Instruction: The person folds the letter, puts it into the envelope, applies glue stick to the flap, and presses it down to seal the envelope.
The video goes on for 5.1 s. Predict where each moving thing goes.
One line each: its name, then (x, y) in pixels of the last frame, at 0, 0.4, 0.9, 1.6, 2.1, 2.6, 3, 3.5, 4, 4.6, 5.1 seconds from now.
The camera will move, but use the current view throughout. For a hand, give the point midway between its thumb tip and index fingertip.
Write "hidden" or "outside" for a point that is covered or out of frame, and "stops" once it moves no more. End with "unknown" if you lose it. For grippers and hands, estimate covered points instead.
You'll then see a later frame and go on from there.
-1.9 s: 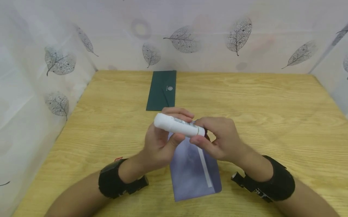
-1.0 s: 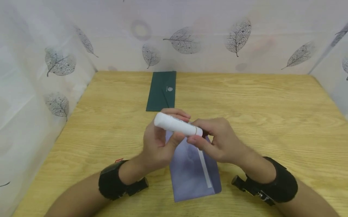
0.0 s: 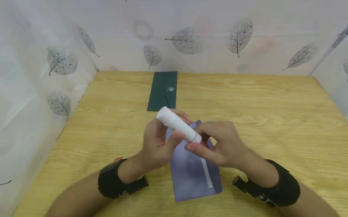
white glue stick: (179, 125) (171, 123) (174, 116) (186, 123) (195, 133) (194, 131) (192, 133) (189, 133) (190, 129) (176, 112) (158, 99)
translucent glue stick cap: hidden hidden hidden hidden (207, 109) (206, 113) (202, 121) (196, 121) (195, 119) (179, 104) (163, 95)
left hand: (185, 127) (176, 122) (177, 115) (188, 126) (198, 135) (196, 135) (196, 136) (194, 135) (190, 131) (176, 111) (159, 101)
right hand: (191, 145) (194, 130) (200, 120) (210, 131) (202, 110) (203, 112) (201, 123) (198, 124) (197, 124) (198, 119) (205, 135)

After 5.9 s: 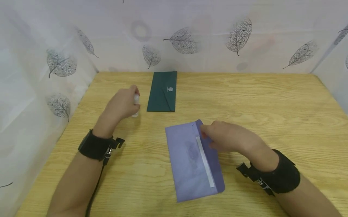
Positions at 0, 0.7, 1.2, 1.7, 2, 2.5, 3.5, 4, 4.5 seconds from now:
white glue stick: (135, 107) (133, 111) (128, 111) stops
translucent glue stick cap: (136, 98) hidden hidden (125, 105) stops
left hand: (138, 101) (134, 104) (138, 100) (171, 122) (174, 138) (174, 139) (183, 152) stops
right hand: (208, 143) (208, 136) (208, 136) (206, 136) (200, 139) (192, 145) (196, 154) stops

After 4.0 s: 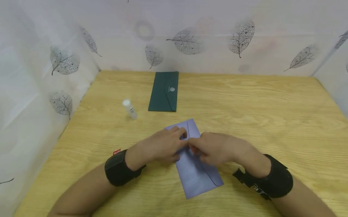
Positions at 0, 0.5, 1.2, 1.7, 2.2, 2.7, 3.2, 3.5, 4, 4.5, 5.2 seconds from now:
purple envelope: (195, 157) (195, 158) (195, 158) (195, 158) (195, 158) (195, 158) (195, 158) (195, 158) (195, 158) (195, 158) (205, 135)
left hand: (184, 150) (184, 150) (183, 150) (186, 146) (186, 140) (192, 132) (192, 130) (193, 131) (192, 131) (187, 127) (187, 126)

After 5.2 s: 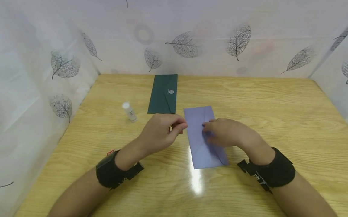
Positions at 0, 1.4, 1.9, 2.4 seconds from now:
purple envelope: (204, 137) (204, 123) (200, 111) (199, 111)
right hand: (205, 136) (212, 144) (208, 134) (211, 138)

